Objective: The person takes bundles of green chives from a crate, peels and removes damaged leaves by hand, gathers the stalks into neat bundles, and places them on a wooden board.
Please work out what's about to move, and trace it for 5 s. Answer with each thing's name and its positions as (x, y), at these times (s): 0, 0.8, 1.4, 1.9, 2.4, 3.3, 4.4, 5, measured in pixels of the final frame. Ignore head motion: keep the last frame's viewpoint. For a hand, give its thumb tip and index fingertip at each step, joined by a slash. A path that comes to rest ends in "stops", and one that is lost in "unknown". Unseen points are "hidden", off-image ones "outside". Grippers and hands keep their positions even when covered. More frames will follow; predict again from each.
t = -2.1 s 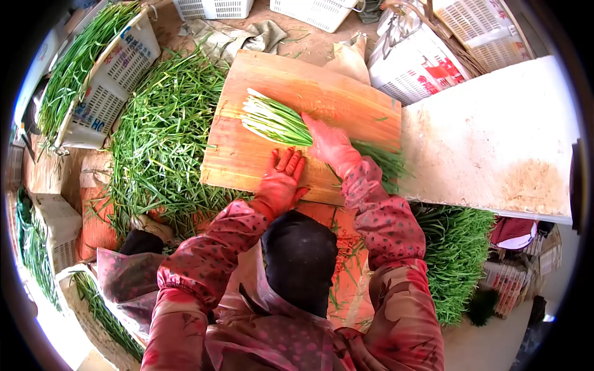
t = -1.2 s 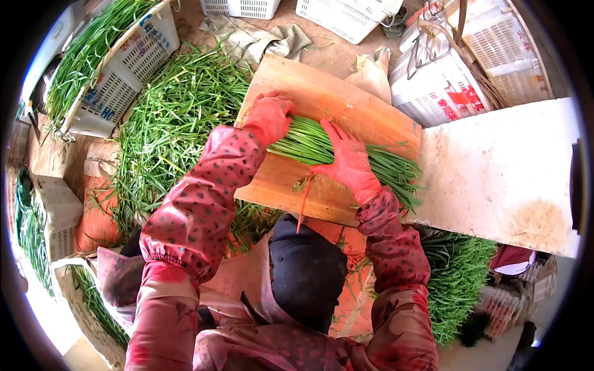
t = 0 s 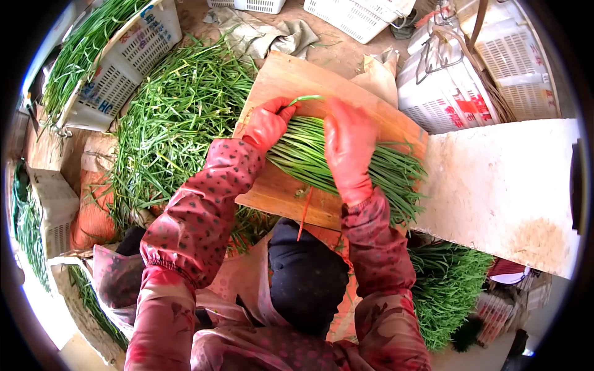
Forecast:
trimmed bundle of green chives: (323, 156) (329, 159) (335, 159) stops
leafy bunch of green chives: hidden hidden hidden (126, 291) (107, 306) (107, 332) (92, 328) (97, 252)
left hand: (296, 110)/(296, 106) (180, 237)/(169, 215) (117, 311)/(101, 303) (124, 280)/(114, 278) (105, 308)/(100, 293) (115, 320)/(95, 310) (104, 342)/(102, 324) (129, 308)/(114, 264)
right hand: (321, 121)/(330, 103) (317, 130)/(321, 113) (164, 258)/(159, 248) (200, 269)/(202, 260) (91, 286)/(87, 276) (81, 321)/(68, 303) outside (111, 267)/(106, 246)

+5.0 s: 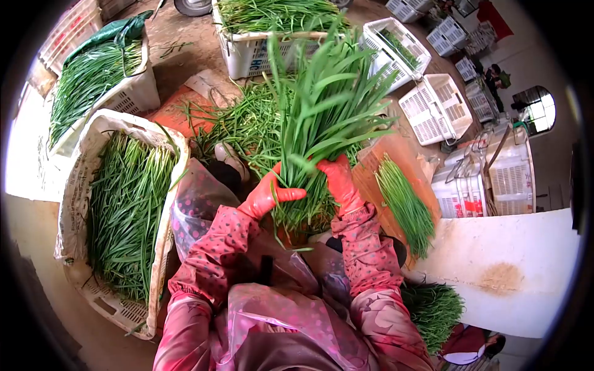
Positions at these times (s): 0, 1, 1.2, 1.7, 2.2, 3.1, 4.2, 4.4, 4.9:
leafy bunch of green chives: (311, 144) (309, 172) (308, 174) (291, 204) (301, 210) (381, 196) (333, 181) (302, 184) (231, 241)
left hand: (305, 194)/(302, 161) (286, 211)/(280, 220) (293, 197)/(318, 218) (297, 194)/(302, 195) (306, 205)/(310, 203) (394, 188)/(390, 180) (340, 178)/(343, 171) (314, 185)/(312, 179) (223, 299)/(226, 287)
right hand: (312, 160)/(310, 147) (304, 167)/(307, 163) (305, 175)/(308, 172) (376, 232)/(372, 220) (409, 223)/(410, 221) (417, 219)/(417, 220) (398, 190)/(407, 178) (397, 189)/(406, 179) (295, 209)/(289, 195)

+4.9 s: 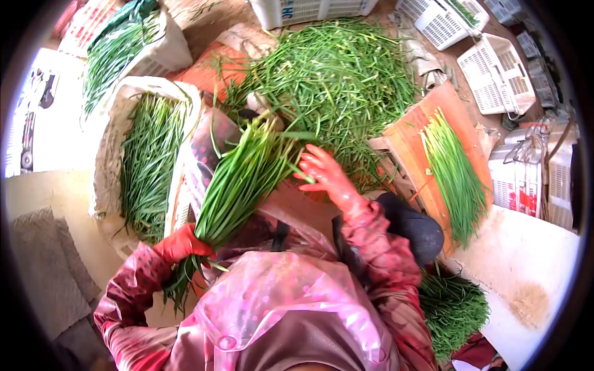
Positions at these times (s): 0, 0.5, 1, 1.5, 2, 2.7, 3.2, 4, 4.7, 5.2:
leafy bunch of green chives: (232, 195) (236, 219) (240, 215) (214, 176) (223, 169) (233, 170) (224, 180) (207, 172) (234, 187) (232, 188)
left hand: (212, 256)/(221, 243) (214, 290)/(223, 270) (215, 292)/(223, 274) (192, 244)/(192, 226) (190, 233)/(179, 198) (195, 234)/(188, 200) (181, 235)/(174, 203) (182, 223)/(161, 193) (178, 224)/(181, 197) (174, 225)/(181, 198)
right hand: (307, 163)/(309, 147) (316, 153)/(312, 157) (348, 148)/(339, 157) (307, 139)/(295, 152) (251, 155)/(249, 161) (298, 168)/(295, 173) (257, 187)/(251, 184) (237, 145)/(238, 150) (293, 165)/(292, 157) (295, 124)/(313, 121)

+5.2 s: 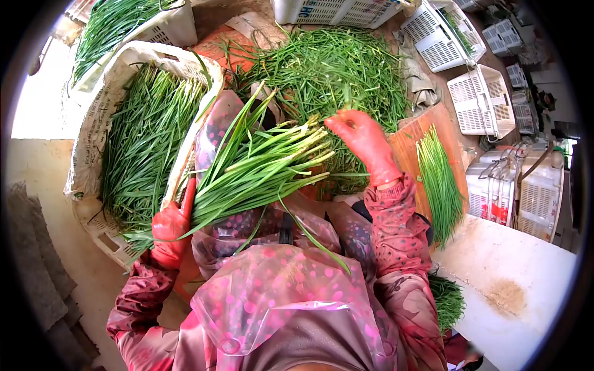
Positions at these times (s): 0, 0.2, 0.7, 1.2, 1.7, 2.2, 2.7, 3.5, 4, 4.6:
leafy bunch of green chives: (249, 174) (248, 179) (249, 183) (248, 181) (245, 186) (246, 190) (290, 197) (278, 210) (261, 203) (253, 208)
left hand: (176, 211)/(191, 180) (175, 210)/(192, 181) (178, 211)/(198, 182) (184, 219)/(198, 185) (193, 233)/(193, 201) (193, 171)/(181, 140) (286, 209)/(289, 186) (269, 227)/(262, 194) (249, 214)/(252, 193) (222, 206)/(239, 196)
right hand: (329, 120)/(340, 120) (297, 137)/(303, 139) (274, 144)/(287, 145) (325, 124)/(329, 116) (359, 134)/(365, 127) (295, 132)/(274, 128) (321, 125)/(307, 118) (290, 173)/(285, 149) (329, 157)/(330, 140) (330, 159)/(323, 158)

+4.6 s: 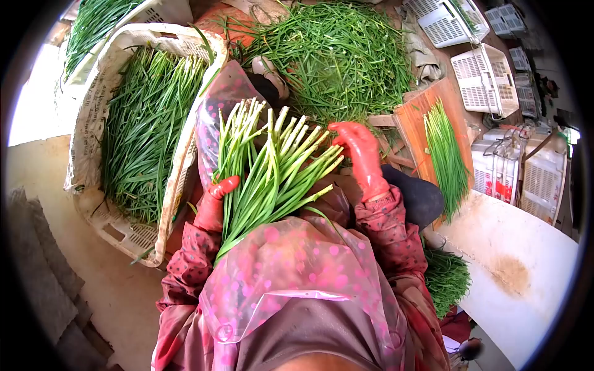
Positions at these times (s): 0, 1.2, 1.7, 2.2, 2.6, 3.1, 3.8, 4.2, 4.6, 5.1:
leafy bunch of green chives: (265, 181) (262, 179) (269, 177) (266, 184) (279, 177) (282, 178) (290, 184) (269, 182) (271, 188) (282, 192)
left hand: (233, 181)/(249, 170) (262, 190)/(258, 163) (254, 187)/(257, 168) (258, 191)/(258, 170) (262, 195)/(264, 173) (257, 193)/(262, 176) (282, 205)/(278, 170) (250, 192)/(260, 176) (257, 196)/(263, 181) (272, 207)/(272, 176)
right hand: (343, 128)/(336, 127) (284, 147)/(282, 132) (375, 63)/(375, 60) (263, 156)/(263, 145) (298, 110)/(295, 93) (297, 96)/(297, 96) (325, 168)/(314, 159) (332, 150)/(326, 138) (317, 186)/(309, 171) (341, 137)/(333, 139)

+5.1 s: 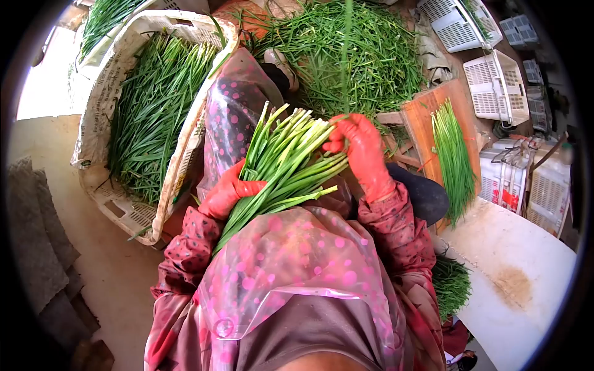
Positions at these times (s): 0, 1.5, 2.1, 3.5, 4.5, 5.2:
leafy bunch of green chives: (281, 172) (278, 165) (288, 154) (314, 179) (313, 172) (520, 67)
left hand: (269, 183)/(273, 156) (261, 179)/(269, 154) (279, 175)/(277, 151) (314, 179)/(330, 166) (310, 156)/(319, 164) (425, 79)/(430, 116)
right hand: (343, 121)/(336, 123) (370, 93)/(376, 90) (315, 98)/(305, 88) (385, 95)/(367, 90) (341, 126)/(319, 111) unknown

